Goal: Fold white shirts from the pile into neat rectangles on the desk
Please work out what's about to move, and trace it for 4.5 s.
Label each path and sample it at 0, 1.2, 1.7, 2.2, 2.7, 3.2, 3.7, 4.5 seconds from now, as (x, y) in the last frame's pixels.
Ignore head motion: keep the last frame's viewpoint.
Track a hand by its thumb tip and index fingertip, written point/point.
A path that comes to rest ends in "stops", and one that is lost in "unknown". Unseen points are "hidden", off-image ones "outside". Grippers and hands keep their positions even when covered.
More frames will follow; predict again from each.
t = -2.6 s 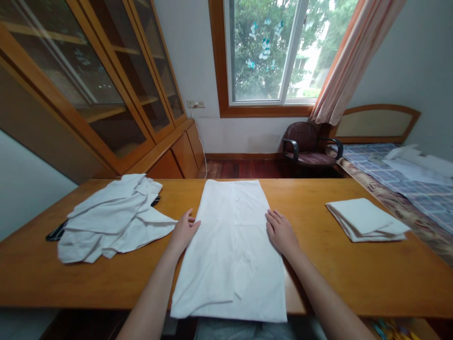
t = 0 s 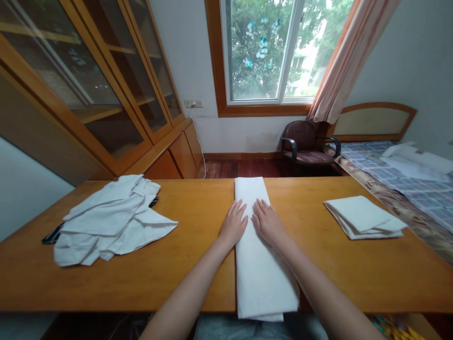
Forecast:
white shirt: (260, 241) (260, 241) (260, 241) (260, 241) (259, 239) (259, 239) (256, 235) (260, 224)
left hand: (246, 217)/(247, 206) (246, 218)/(245, 207) (265, 219)/(266, 210) (248, 202)/(246, 194) unknown
right hand: (254, 216)/(254, 204) (277, 215)/(277, 208) (275, 217)/(276, 209) (273, 218)/(275, 210) (277, 218)/(275, 212) (275, 218)/(271, 210) (259, 241)/(249, 231) (251, 222)/(248, 211)

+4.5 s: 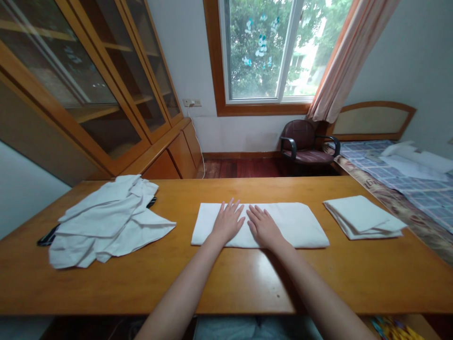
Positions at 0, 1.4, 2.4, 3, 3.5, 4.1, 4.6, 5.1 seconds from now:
left hand: (243, 218)/(244, 207) (242, 214)/(242, 203) (200, 208)/(201, 203) (198, 209)/(199, 206) (199, 210)/(195, 200) (199, 211)/(194, 199) (204, 209)/(201, 200) (206, 215)/(203, 200)
right hand: (250, 222)/(247, 211) (266, 217)/(268, 206) (304, 216)/(304, 207) (303, 212)/(304, 211) (299, 207)/(302, 208) (305, 210)/(305, 201) (309, 210)/(306, 201) (309, 209)/(307, 201)

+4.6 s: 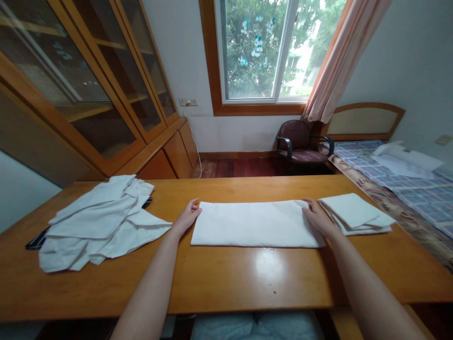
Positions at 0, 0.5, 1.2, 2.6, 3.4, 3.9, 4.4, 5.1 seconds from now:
white shirt: (255, 224) (254, 224) (254, 223) (251, 224) (251, 224) (251, 224) (247, 224) (242, 225)
left hand: (200, 209)/(198, 200) (202, 215)/(200, 200) (199, 214)/(198, 201) (221, 212)/(220, 201) (201, 208)/(202, 200) (198, 210)/(198, 202) (190, 213)/(192, 207) (188, 221)/(182, 215)
right hand: (304, 208)/(301, 199) (304, 207)/(302, 199) (304, 207)/(304, 198) (290, 212)/(295, 203) (303, 214)/(304, 206) (303, 215)/(301, 208) (301, 216)/(299, 208) (295, 217)/(292, 207)

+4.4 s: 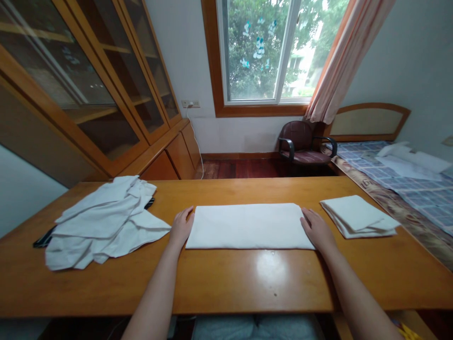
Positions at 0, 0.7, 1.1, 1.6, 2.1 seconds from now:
left hand: (192, 214)/(194, 208) (189, 221)/(184, 215) (186, 221)/(186, 211) (212, 228)/(217, 225) (221, 223)/(222, 216)
right hand: (303, 219)/(301, 210) (297, 219)/(294, 209) (295, 223)/(282, 216) (288, 231)/(281, 222) (274, 228)/(274, 222)

